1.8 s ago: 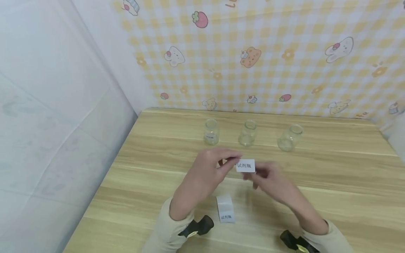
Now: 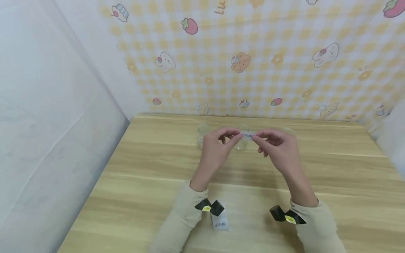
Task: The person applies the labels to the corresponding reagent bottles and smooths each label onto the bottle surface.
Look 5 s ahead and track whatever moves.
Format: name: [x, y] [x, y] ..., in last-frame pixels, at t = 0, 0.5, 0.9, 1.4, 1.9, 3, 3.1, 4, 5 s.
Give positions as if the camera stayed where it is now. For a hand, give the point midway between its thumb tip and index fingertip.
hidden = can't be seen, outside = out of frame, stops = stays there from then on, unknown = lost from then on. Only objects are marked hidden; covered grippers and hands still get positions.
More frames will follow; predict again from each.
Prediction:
white sticker label with black characters: [247, 136] [244, 139] [243, 141] [242, 143] stops
left hand: [240, 135] [238, 138] [238, 140] [237, 142] stops
right hand: [252, 137] [247, 139] [246, 142] [246, 143] stops

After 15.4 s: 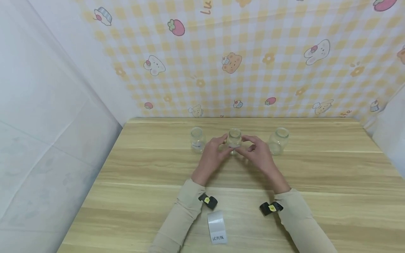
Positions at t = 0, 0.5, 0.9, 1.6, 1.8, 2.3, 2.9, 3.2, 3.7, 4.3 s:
white sticker label with black characters: [218, 238] [218, 238] [218, 238] [218, 238] [218, 238] [231, 234] [242, 195] [243, 189] [248, 182] [247, 180]
white label backing strip: [217, 228] [217, 228] [217, 228] [217, 228] [217, 232] [225, 229] [235, 186] [244, 178] [251, 177] [250, 174]
left hand: [230, 141] [227, 140] [225, 142] [217, 205] [221, 219] [220, 226] [239, 184] [240, 161] [244, 180] [240, 180]
right hand: [237, 143] [239, 143] [243, 142] [242, 169] [245, 174] [238, 184] [244, 197] [247, 189] [253, 179] [253, 177]

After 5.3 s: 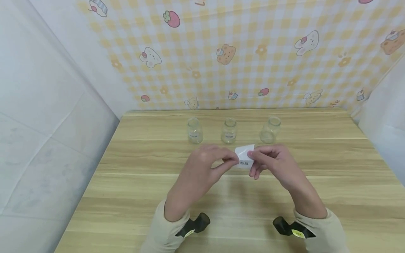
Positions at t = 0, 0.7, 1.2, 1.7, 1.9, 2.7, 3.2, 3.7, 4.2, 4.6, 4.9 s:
white sticker label with black characters: [243, 163] [241, 159] [240, 159] [240, 159] [238, 153] [250, 149] [271, 140] [274, 136] stops
white label backing strip: [244, 157] [243, 156] [220, 178] [217, 175] stops
left hand: [236, 164] [234, 160] [231, 158] [232, 158] [230, 154] [244, 148] [263, 137] [267, 135] stops
right hand: [247, 159] [244, 158] [222, 178] [232, 171] [245, 153] [255, 152] [274, 142] [277, 137] stops

